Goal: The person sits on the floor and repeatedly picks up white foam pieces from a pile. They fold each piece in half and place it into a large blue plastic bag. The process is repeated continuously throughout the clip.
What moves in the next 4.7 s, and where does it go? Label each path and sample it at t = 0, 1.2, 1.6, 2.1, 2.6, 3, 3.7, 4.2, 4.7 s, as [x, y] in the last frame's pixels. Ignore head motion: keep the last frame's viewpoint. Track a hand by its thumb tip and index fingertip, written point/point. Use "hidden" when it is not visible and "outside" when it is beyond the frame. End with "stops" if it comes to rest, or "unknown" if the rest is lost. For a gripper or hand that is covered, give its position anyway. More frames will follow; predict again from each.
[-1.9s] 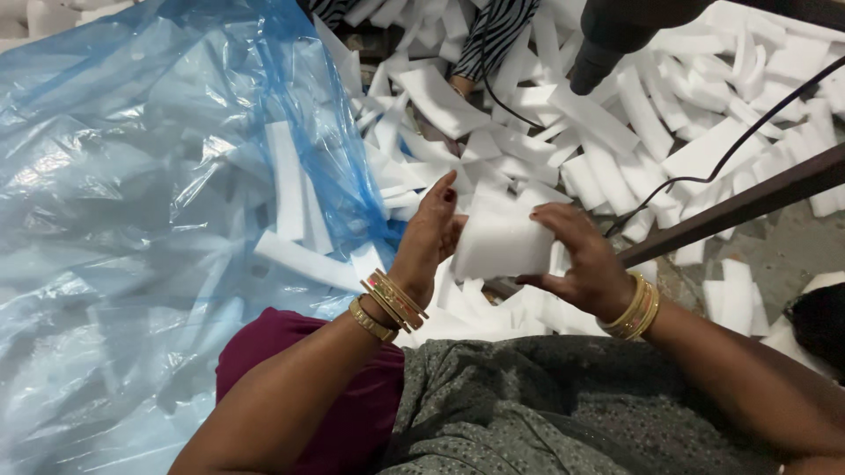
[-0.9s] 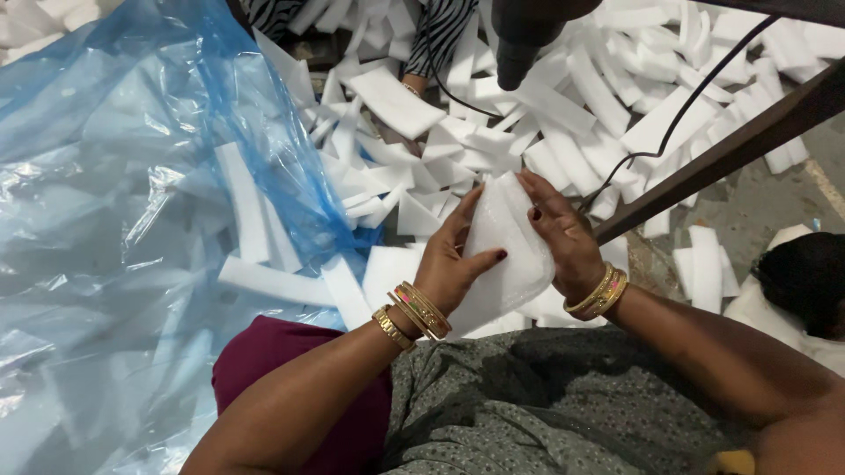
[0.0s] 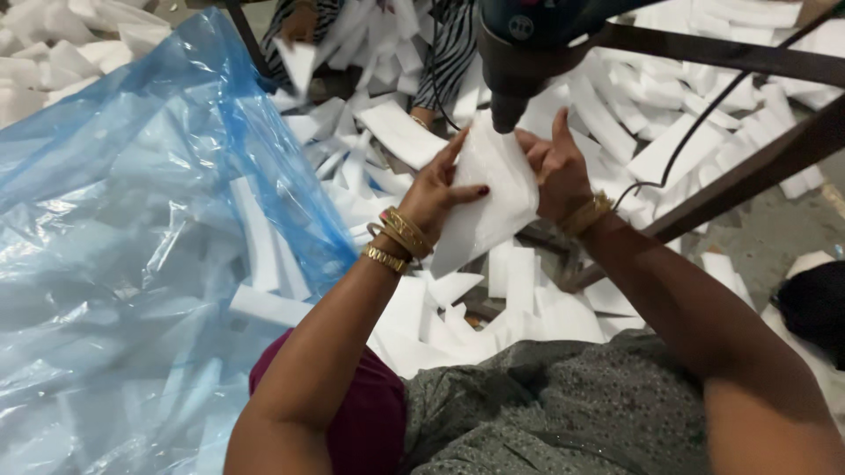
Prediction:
white foam corner cap: [488, 191] [519, 279] [516, 282] [509, 283] [500, 272] [497, 274] [491, 272] [489, 277] [507, 251]
left hand: [484, 196]/[471, 129] [528, 292]/[507, 209] [522, 296]/[500, 218] [506, 304]/[507, 219] [494, 290]/[486, 205] [519, 304]/[481, 204] [519, 285]/[476, 203] [474, 239]/[468, 196] [435, 255]/[414, 213]
right hand: [563, 106]/[487, 130] [565, 263]/[523, 187] [560, 255]/[513, 190] [570, 203]/[518, 172] [541, 215]/[508, 188] [525, 238]/[498, 196] [514, 235]/[491, 196] [499, 245]/[486, 198] [563, 277]/[569, 207]

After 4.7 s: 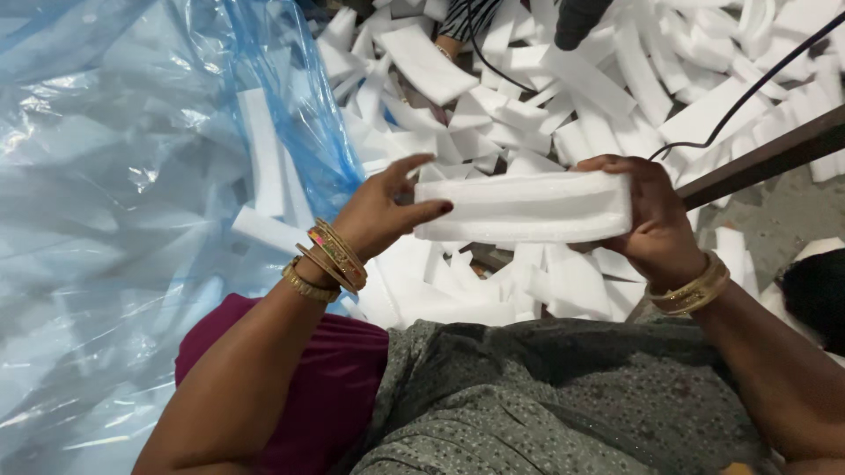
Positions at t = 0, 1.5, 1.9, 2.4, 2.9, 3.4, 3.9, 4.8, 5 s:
long white foam strip: [361, 250] [361, 250] [361, 250] [361, 250] [352, 256] [347, 199] [408, 179] [468, 162] hidden
white foam triangle: hidden [454, 215] [454, 215] [454, 215] [402, 229] [401, 210] [472, 214] [505, 215] [503, 213]
left hand: [445, 204]/[428, 157] [330, 106]/[319, 81] [394, 143]/[390, 108] [372, 156]/[368, 114] [364, 157]/[360, 116] [358, 161]/[334, 122] [423, 126]/[396, 77] [438, 168]/[452, 141] [454, 163]/[472, 138]
right hand: [580, 244]/[602, 167] [550, 254]/[527, 228] [462, 207]/[469, 194] [457, 238]/[467, 210] [413, 224]/[413, 229] [413, 218]/[412, 217] [495, 219]/[477, 220] [526, 224]/[509, 180] [521, 220]/[509, 176]

